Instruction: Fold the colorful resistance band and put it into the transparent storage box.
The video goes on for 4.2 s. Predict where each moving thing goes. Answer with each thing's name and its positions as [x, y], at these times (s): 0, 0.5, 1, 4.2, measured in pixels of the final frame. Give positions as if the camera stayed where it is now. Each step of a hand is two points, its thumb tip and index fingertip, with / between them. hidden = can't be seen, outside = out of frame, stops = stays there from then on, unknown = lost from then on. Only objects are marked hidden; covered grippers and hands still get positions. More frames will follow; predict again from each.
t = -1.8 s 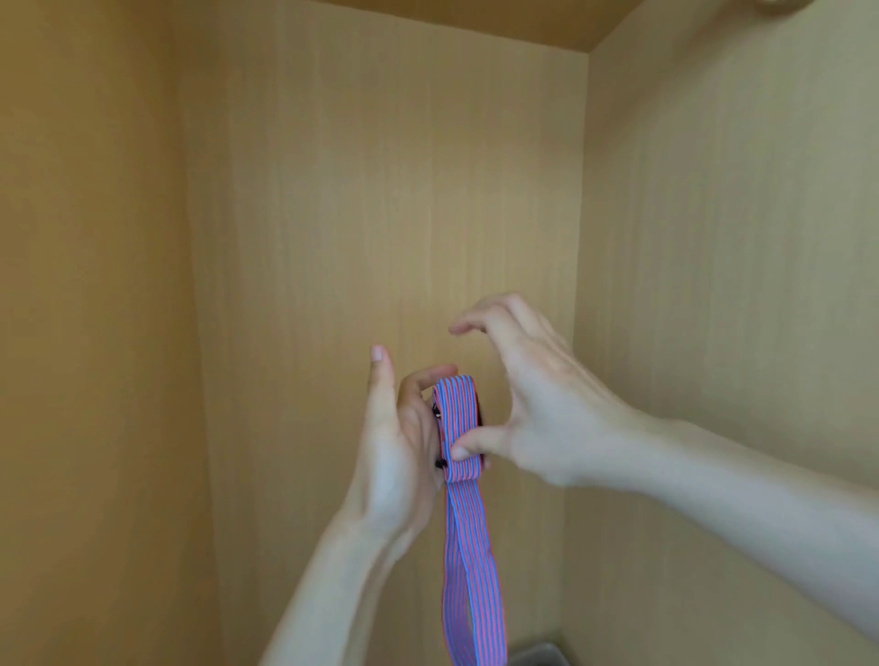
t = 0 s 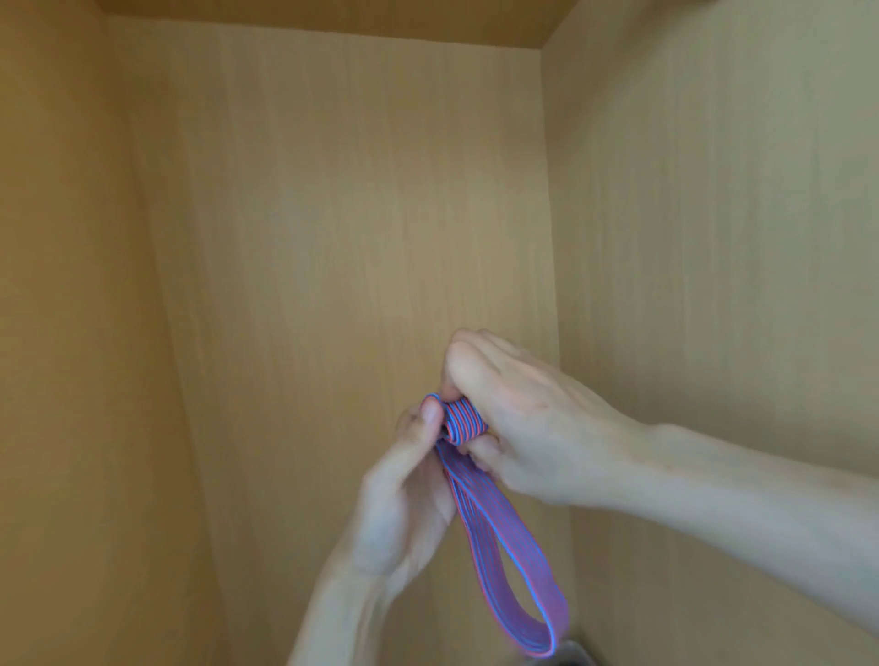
purple striped resistance band: [474, 474] [463, 473] [455, 465] [476, 606]

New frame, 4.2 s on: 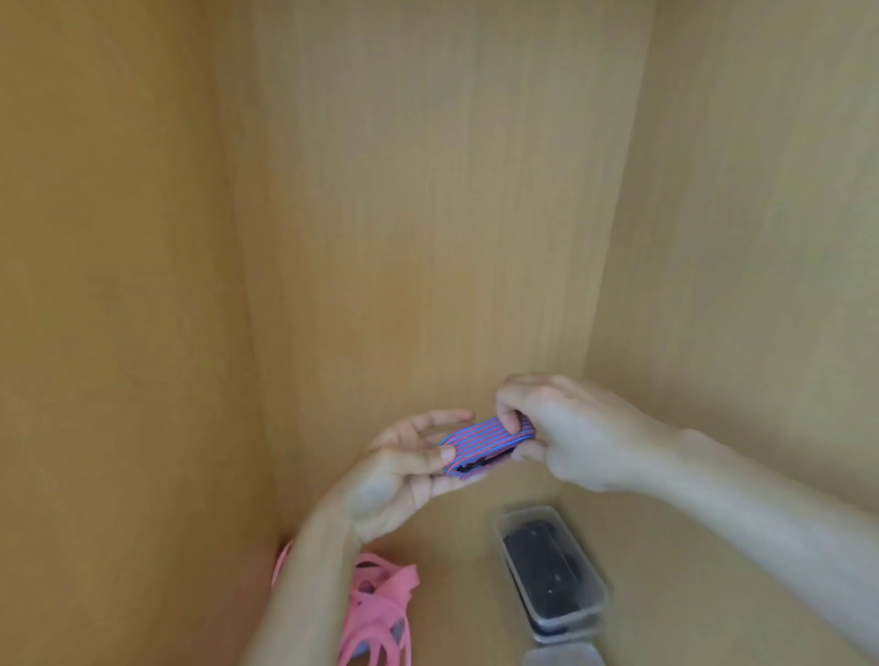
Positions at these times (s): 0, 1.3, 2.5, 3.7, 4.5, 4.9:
purple striped resistance band: [486, 442] outside outside outside stops
transparent box lid: [563, 656] [563, 656] [563, 656] [563, 656] outside outside
left hand: [471, 470]/[479, 427] outside outside outside outside outside
right hand: [506, 435]/[499, 422] outside outside outside outside outside

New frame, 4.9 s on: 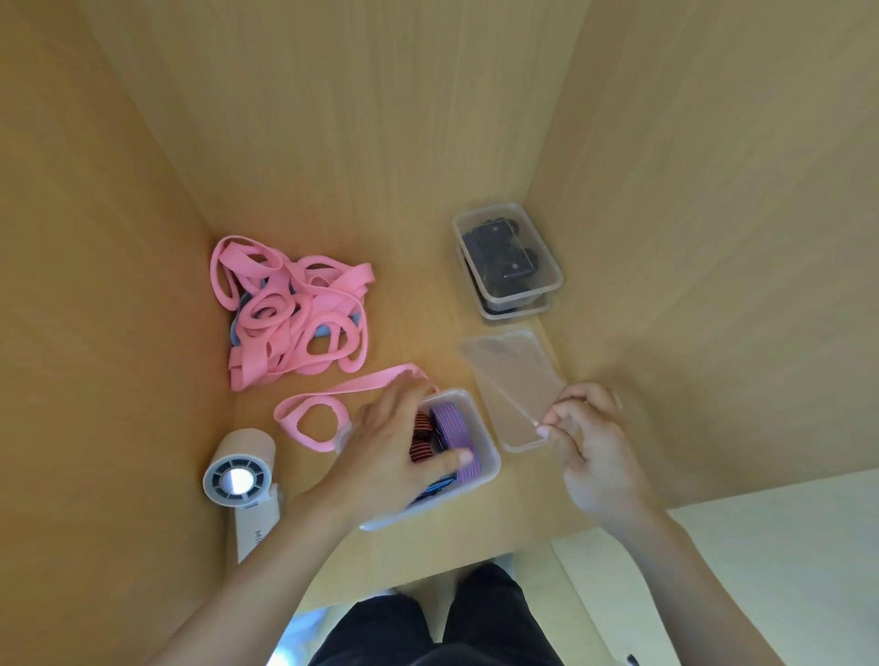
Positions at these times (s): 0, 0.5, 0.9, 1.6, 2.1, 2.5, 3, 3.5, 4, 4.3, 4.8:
transparent box lid: [515, 380] [496, 412] [466, 404] [410, 452] [410, 453] [409, 450] [415, 449] [413, 449] [416, 445] [413, 447] [407, 446]
left hand: [470, 461]/[443, 386] [466, 393]/[466, 392] [441, 398]/[441, 392] [339, 453]/[334, 423] [337, 462]/[343, 418] [405, 454]/[381, 412] [417, 456]/[390, 406] [420, 461]/[390, 410] [414, 449]/[400, 394] [378, 441]/[369, 386] [391, 444]/[359, 385]
right hand: [549, 428]/[550, 433] [526, 433]/[542, 429] [529, 396]/[532, 395] [470, 396]/[466, 380] [468, 402]/[461, 387] [480, 419]/[449, 382] [488, 422]/[458, 387] [477, 423]/[455, 390] [438, 434]/[435, 383] [414, 521]/[419, 404] [404, 519]/[415, 407]

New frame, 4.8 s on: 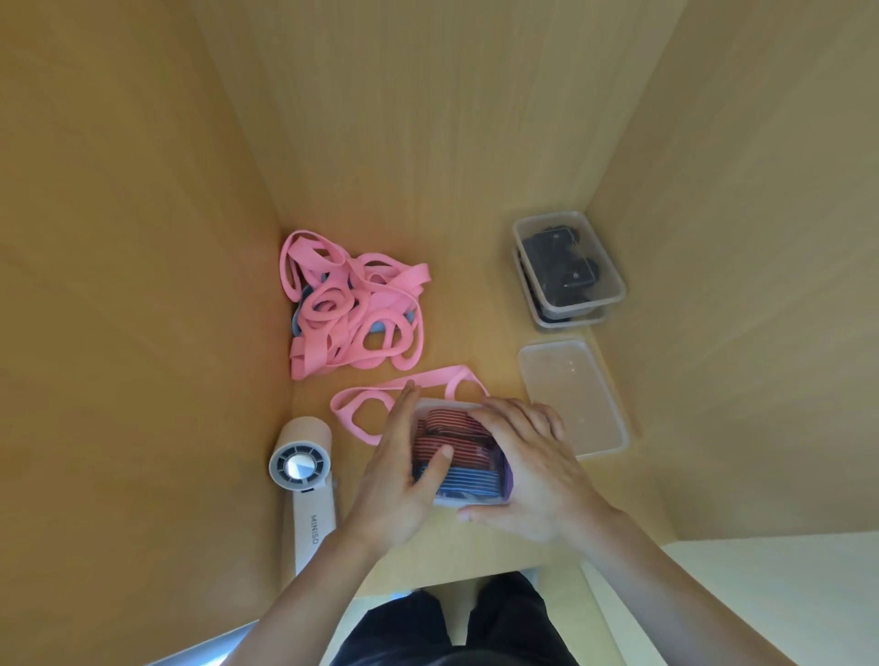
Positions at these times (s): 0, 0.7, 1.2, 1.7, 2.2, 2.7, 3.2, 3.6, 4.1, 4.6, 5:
purple striped resistance band: [520, 445] [530, 442] [523, 447] [528, 443] [527, 441] [508, 417] [545, 310] [557, 289] [568, 271] [567, 266] [590, 261]
transparent storage box with striped bands: [464, 455] [482, 434] [476, 435] [478, 435] [484, 414] [471, 386] [529, 275] [590, 228] [588, 228] [583, 222] [593, 225]
transparent box lid: [464, 448] [486, 413] [481, 415] [483, 415] [490, 391] [475, 362] [535, 256] [592, 222] [585, 226] stops
empty transparent storage box: hidden [470, 505] [470, 505] [470, 505] [470, 505] [470, 505] [470, 505] [470, 505] [470, 505] [470, 505] [500, 421]
left hand: [448, 445]/[418, 384] [451, 439]/[428, 381] [455, 440]/[426, 382] [449, 446]/[423, 393] [458, 415]/[445, 357] [410, 353]/[429, 338] [406, 403]/[412, 362] unknown
right hand: [457, 519]/[470, 410] [473, 459]/[493, 397] [470, 460]/[489, 402] [471, 455]/[492, 401] [475, 446]/[495, 376] [480, 448]/[469, 349] [522, 326]/[527, 256] [561, 265]/[577, 216] [569, 284]/[576, 221] [566, 278]/[575, 218] [562, 304]/[565, 249]

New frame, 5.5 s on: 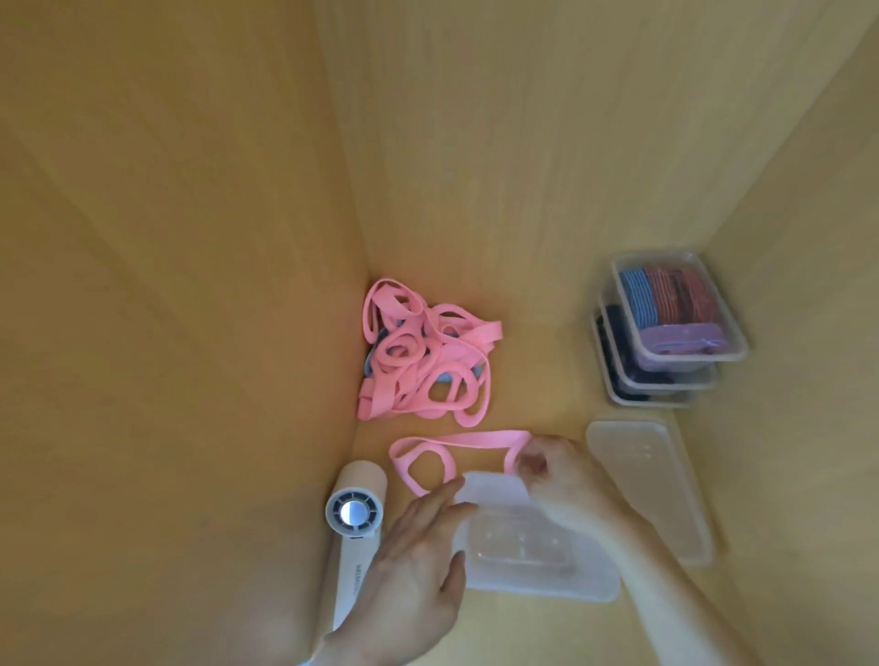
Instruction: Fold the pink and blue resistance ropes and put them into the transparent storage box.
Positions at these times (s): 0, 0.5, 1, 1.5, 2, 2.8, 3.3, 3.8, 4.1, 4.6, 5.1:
empty transparent storage box: [529, 541] [579, 532] stops
pink resistance rope: [464, 439] [483, 444] [519, 433] [749, 402] [799, 425] [729, 365] [796, 244] [773, 270] [742, 295] [757, 308] [707, 310]
pink resistance rope: hidden hidden hidden hidden [470, 349] [579, 326] [658, 263] [655, 284] [622, 309] [615, 321] [599, 320]
pink resistance rope: hidden hidden hidden hidden hidden hidden hidden hidden hidden [417, 354] [505, 306]
left hand: [462, 550]/[482, 500] [447, 512]/[463, 491] [422, 455]/[445, 442] [498, 418]/[484, 421] [484, 368]/[477, 382] [663, 156]/[626, 246] [480, 235]/[493, 263] [413, 384]/[394, 387] [399, 369]/[396, 369] [431, 364]/[435, 352] [488, 236]/[499, 246]
right hand: [523, 460]/[512, 470] [523, 460]/[523, 482] [533, 429]/[520, 420] [633, 350]/[630, 305] [658, 310]/[659, 282] [620, 205]/[626, 214] [677, 152]/[695, 104] [676, 156]/[713, 108] [637, 196]/[663, 148] [618, 221]/[641, 174] [598, 204]/[613, 173]

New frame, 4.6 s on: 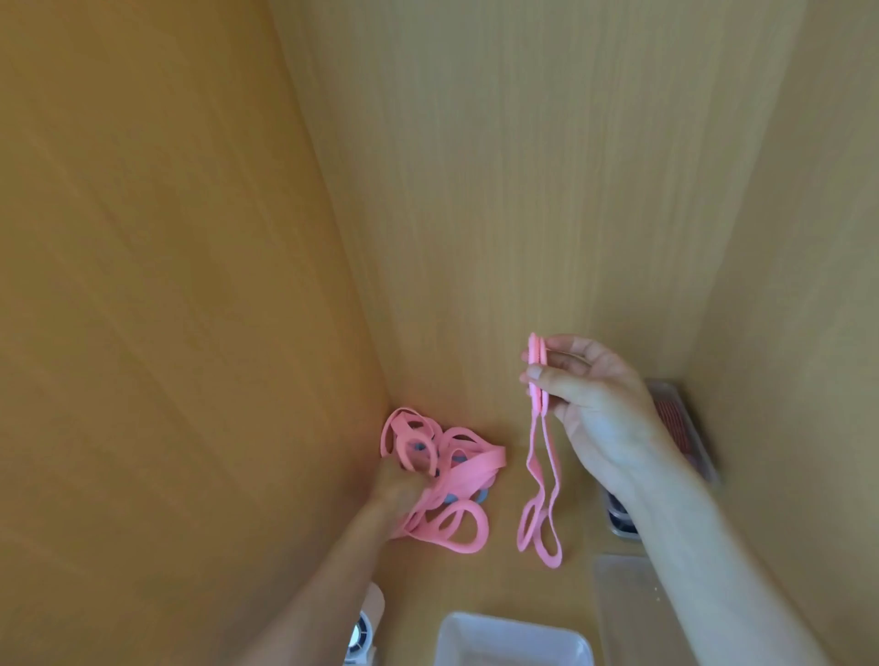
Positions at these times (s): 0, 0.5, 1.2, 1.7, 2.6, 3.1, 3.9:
pink resistance rope: [552, 453] [537, 451] [549, 399] [555, 359] [497, 323] [491, 339] [443, 345]
pink resistance rope: [532, 453] [526, 451] [525, 403] [545, 360] [492, 325] [482, 344] [438, 349]
pink resistance rope: [419, 474] [471, 435] [513, 403] [534, 360] [488, 320] [473, 348] [434, 352]
left hand: [431, 484]/[435, 473] [455, 380]/[466, 387] [523, 335]/[523, 332] [536, 405]/[517, 357] [461, 351]/[468, 328] [452, 323]/[464, 295] [398, 335]/[395, 304]
right hand: [525, 376]/[540, 343] [514, 363]/[526, 340] [513, 297]/[540, 278] [519, 247]/[550, 213] [615, 349]/[613, 324] [516, 424]/[510, 411] [486, 412]/[494, 389]

